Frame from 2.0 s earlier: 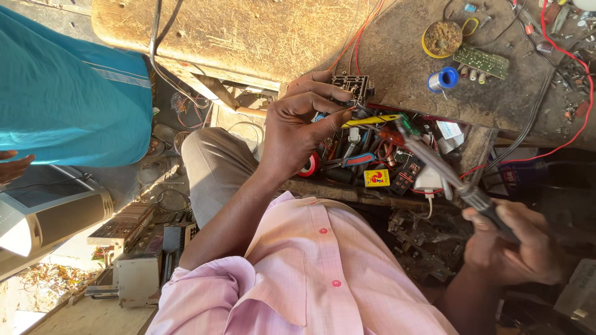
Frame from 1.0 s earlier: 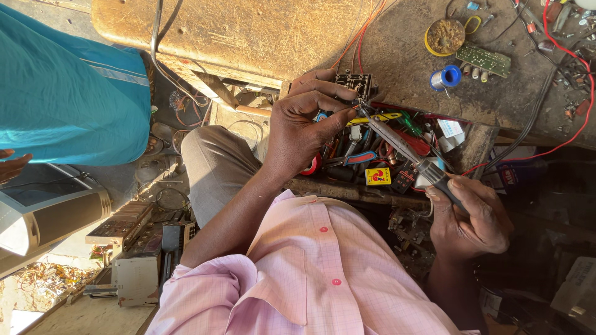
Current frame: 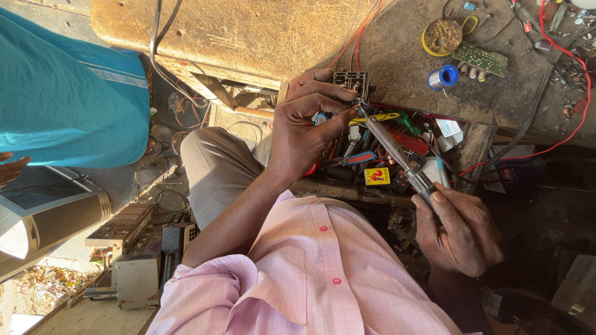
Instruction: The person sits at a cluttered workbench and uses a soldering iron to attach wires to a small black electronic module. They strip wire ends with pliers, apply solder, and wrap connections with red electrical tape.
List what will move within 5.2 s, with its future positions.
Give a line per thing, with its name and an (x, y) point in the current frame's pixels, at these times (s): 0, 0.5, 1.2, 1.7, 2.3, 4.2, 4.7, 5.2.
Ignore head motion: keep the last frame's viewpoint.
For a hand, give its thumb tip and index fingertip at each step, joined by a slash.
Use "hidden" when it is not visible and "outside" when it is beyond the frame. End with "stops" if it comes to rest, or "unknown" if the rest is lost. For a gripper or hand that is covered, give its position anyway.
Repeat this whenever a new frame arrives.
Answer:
soldering iron: (413, 175) (415, 173) (416, 170) (426, 175) (433, 179) hidden outside outside
small black electronic module: (352, 85) (354, 83) (353, 83) (355, 82) (360, 84) (374, 103) (367, 115) (386, 123)
left hand: (353, 117)/(347, 114) (355, 115)/(349, 114) (354, 116)/(349, 114) (356, 115)/(350, 115) (354, 112)/(350, 113) (352, 122)/(349, 123) (342, 136)/(341, 136) (359, 149)/(363, 144)
right hand: (419, 192)/(438, 191) (420, 192)/(442, 189) (422, 190)/(445, 187) (433, 198)/(458, 197) (439, 203)/(464, 202) unknown

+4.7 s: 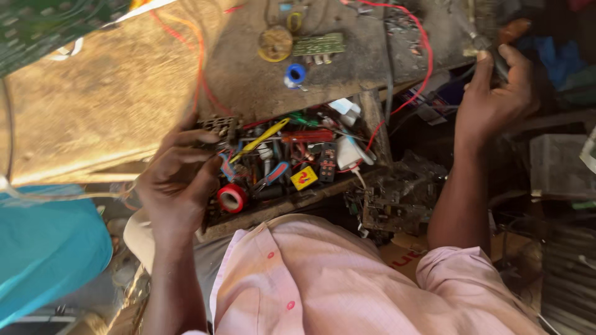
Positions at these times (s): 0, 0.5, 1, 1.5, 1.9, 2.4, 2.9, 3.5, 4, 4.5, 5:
soldering iron: (482, 45) (456, 45) (411, 46) (411, 46) (411, 46) (411, 46) hidden hidden hidden hidden hidden
small black electronic module: (220, 130) (221, 135) (250, 135) (268, 125) (334, 131) (423, 118) (310, 128) (228, 75) stops
thin red and dark wire pair: (205, 84) (205, 84) (205, 84) (205, 84) (205, 84) (232, 95) (182, 132) (152, 161) (167, 112) (163, 98) (159, 116)
left hand: (220, 157)/(216, 159) (238, 161)/(231, 157) (274, 170)/(277, 150) (284, 173)/(287, 154) (296, 186)/(269, 130) (254, 137)/(234, 124) (188, 207)/(184, 186) (181, 241)/(188, 219) (189, 190)/(189, 178) (154, 165)/(152, 143) (201, 174)/(191, 159)

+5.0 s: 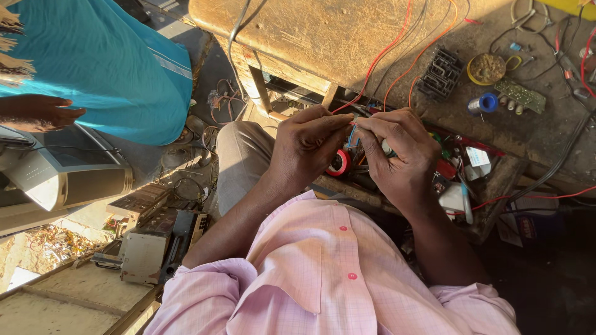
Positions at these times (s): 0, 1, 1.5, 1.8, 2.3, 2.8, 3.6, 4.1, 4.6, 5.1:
thin red and dark wire pair: (372, 71) (367, 76) (370, 79) (373, 80) (372, 85) (373, 86) (371, 90) (359, 111) (352, 86) (380, 83)
pliers with blue and red handles: (387, 171) (387, 171) (387, 171) (387, 171) (387, 171) (387, 171) (387, 171) (387, 171) (382, 170) (347, 202)
left hand: (347, 133)/(352, 117) (355, 133)/(352, 133) (357, 134)/(356, 132) (359, 134)/(356, 132) (358, 138)/(357, 137) (359, 145)/(358, 139) (361, 151)/(361, 143) (330, 147)/(331, 141) (324, 129)/(329, 127) (348, 128)/(352, 129)
right hand: (358, 128)/(364, 117) (373, 132)/(372, 122) (373, 134)/(376, 130) (374, 135)/(377, 126) (381, 128)/(387, 120) (375, 142)/(392, 124) (387, 143)/(405, 125) (410, 179)/(413, 167) (400, 181)/(393, 164) (358, 212)/(364, 201)

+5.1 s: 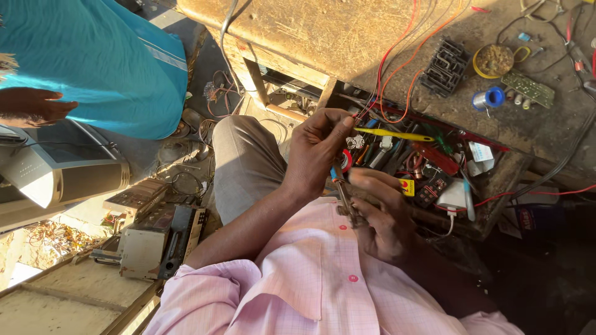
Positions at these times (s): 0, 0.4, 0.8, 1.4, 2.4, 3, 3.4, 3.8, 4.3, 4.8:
thin red and dark wire pair: (381, 71) (381, 83) stops
pliers with blue and red handles: (345, 197) (403, 189) (386, 159) (382, 160) (381, 162) (380, 161) (380, 161) (380, 161) (379, 159) (421, 162)
left hand: (347, 119)/(351, 120) (364, 136)/(365, 138) (368, 140)/(371, 139) (367, 142)/(371, 142) stops
right hand: (356, 207)/(363, 197) (378, 187)/(385, 166) (375, 162)/(389, 144) (372, 163)/(386, 145) (371, 165)/(380, 148) (371, 163)/(384, 146) (372, 164)/(383, 147) (372, 164)/(383, 148) (372, 162)/(381, 151) (383, 157)/(397, 152)

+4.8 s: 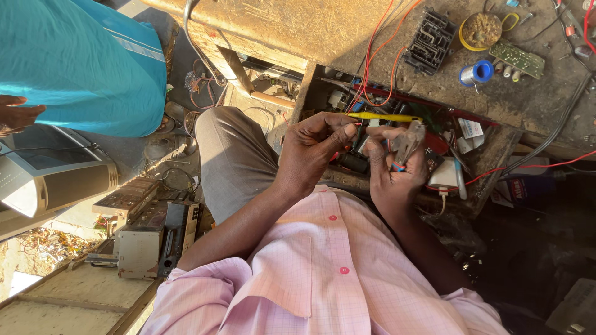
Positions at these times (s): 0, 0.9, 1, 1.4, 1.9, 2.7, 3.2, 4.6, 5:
pliers with blue and red handles: (408, 144) (416, 139) (408, 140) (372, 140) (370, 140) (367, 139) (413, 150) (384, 151) (380, 147)
left hand: (351, 128)/(355, 128) (355, 135)/(362, 132) (352, 129)/(359, 127) (350, 126)/(355, 129) (352, 126)/(358, 130) (352, 122)/(355, 128) (359, 133)/(358, 134) (361, 127)/(364, 118) (366, 134)/(370, 123)
right hand: (370, 141)/(384, 134) (372, 136)/(395, 124) (372, 135)/(396, 121) (366, 139)/(380, 117) (365, 140)/(377, 124) (367, 143)/(375, 128) (428, 132)/(430, 123) (383, 153)/(393, 131) (379, 148)/(388, 128)

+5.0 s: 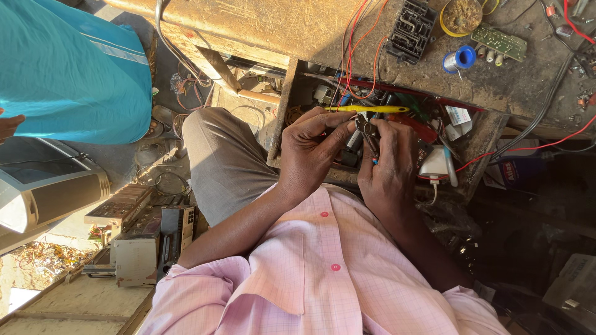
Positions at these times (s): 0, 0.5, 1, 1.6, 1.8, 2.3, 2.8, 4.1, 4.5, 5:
thin red and dark wire pair: (349, 61) (350, 60) (349, 60) (331, 63) (342, 57) (343, 54) (346, 52) (346, 50) (342, 52) (339, 52)
pliers with blue and red handles: (368, 139) (367, 138) (366, 138) (518, 134) (419, 147) (383, 143) (383, 143) hidden hidden hidden
round yellow flux tin: (461, 17) (461, 17) (461, 17) (461, 17) (461, 17) (461, 17) (445, 58) (363, 106) (350, 112) (343, 115)
left hand: (353, 127)/(357, 115) (353, 128)/(357, 116) (352, 127)/(355, 116) (330, 123)/(331, 119) (330, 118)/(331, 113) (326, 119)/(328, 115) (332, 110)/(333, 102) (333, 107)/(331, 97) (333, 112)/(330, 100) (328, 115)/(327, 98)
right hand: (367, 139)/(375, 119) (367, 139)/(373, 122) (368, 139)/(374, 127) (476, 119)/(475, 121) (415, 141)/(424, 135) (452, 57)/(494, 24) (423, 79)/(470, 41) (357, 124)/(373, 88) (349, 128)/(358, 95) (345, 132)/(347, 99)

